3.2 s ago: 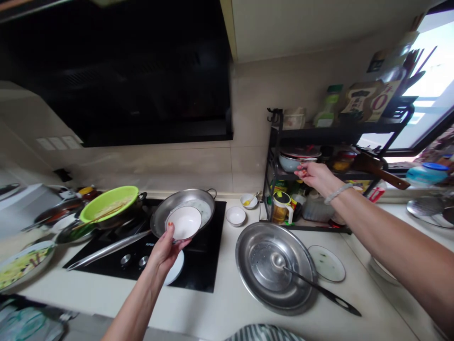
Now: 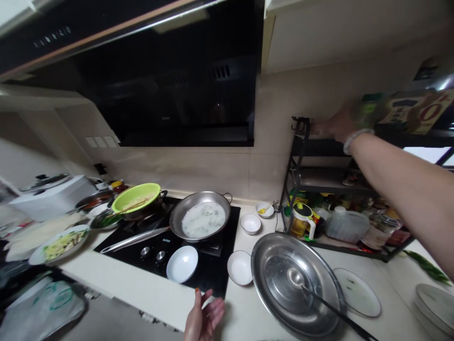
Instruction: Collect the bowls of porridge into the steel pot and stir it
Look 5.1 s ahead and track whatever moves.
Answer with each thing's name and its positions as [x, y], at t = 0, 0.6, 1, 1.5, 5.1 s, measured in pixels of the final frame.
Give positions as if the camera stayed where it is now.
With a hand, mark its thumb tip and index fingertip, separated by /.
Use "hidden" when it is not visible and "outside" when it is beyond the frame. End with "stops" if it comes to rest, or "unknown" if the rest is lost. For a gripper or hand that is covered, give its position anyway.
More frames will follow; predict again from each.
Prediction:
small clear glass jar: hidden hidden [229, 262] [150, 322] [80, 258]
left hand: [204, 288]/[210, 291] [213, 289]/[212, 284] [232, 305]/[210, 259] [166, 329]/[145, 310] [238, 308]/[224, 263]

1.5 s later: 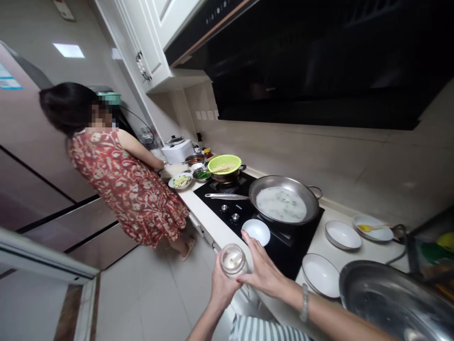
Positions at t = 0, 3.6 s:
small clear glass jar: [233, 260] [191, 193]
left hand: [243, 274]/[229, 250] [354, 326]/[327, 264]
right hand: [242, 277]/[241, 231] outside/[447, 285]

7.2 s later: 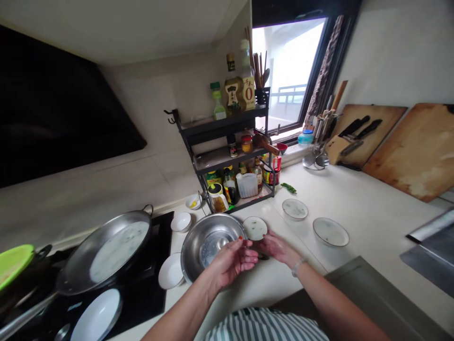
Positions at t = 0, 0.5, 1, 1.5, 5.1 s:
small dark-rimmed porridge bowl: [255, 227] [258, 224] [245, 221] [190, 233] [95, 247]
left hand: [243, 237]/[252, 244] [230, 237]/[238, 241] [229, 227]/[233, 234] [176, 242]/[181, 241] [82, 260]/[82, 260]
right hand: [263, 234]/[263, 230] [264, 231]/[263, 225] [252, 227]/[250, 222] [189, 240]/[191, 232] [272, 227]/[275, 206]

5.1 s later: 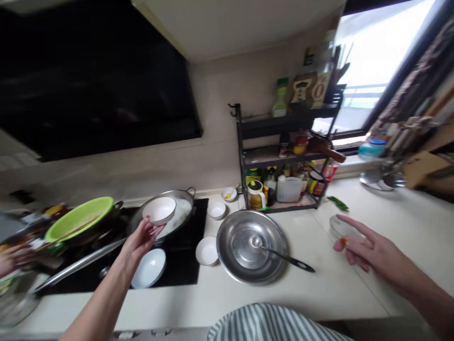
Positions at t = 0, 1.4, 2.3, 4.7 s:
small dark-rimmed porridge bowl: [159, 210] [304, 219] hidden [297, 221]
small dark-rimmed porridge bowl: [345, 227] [350, 229] [304, 223] [147, 212]
left hand: [153, 217]/[153, 217] [304, 221]/[304, 221] [285, 217]/[291, 226] [147, 214]/[140, 208]
right hand: [339, 240]/[336, 218] [346, 236]/[352, 231] [314, 231]/[309, 226] [272, 244]/[270, 233]

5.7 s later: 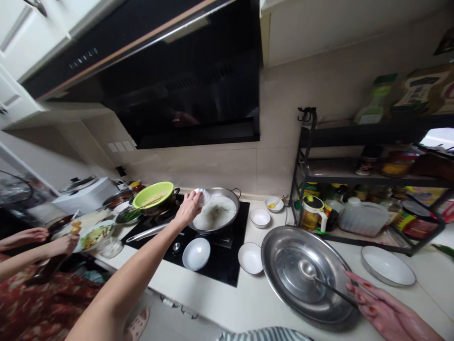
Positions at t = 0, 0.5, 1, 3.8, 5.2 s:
dark-rimmed porridge bowl: hidden hidden hidden [337, 240] [214, 194]
left hand: [200, 209]/[204, 194] [199, 208]/[201, 194] [191, 205]/[193, 204] [251, 276]/[255, 276] [184, 280]/[186, 280]
right hand: [361, 291]/[351, 271] [363, 293]/[352, 272] [372, 301]/[359, 278] [353, 256]/[348, 245] [224, 202]/[215, 191]

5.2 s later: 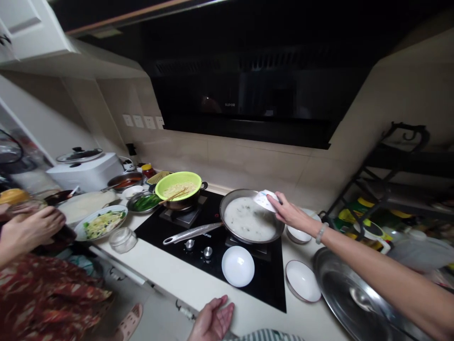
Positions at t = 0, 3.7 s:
empty white bowl: [303, 281] [291, 274]
dark-rimmed porridge bowl: [267, 200] outside
left hand: [223, 296]/[225, 296] [281, 287]/[270, 268]
right hand: [278, 212]/[267, 197] outside

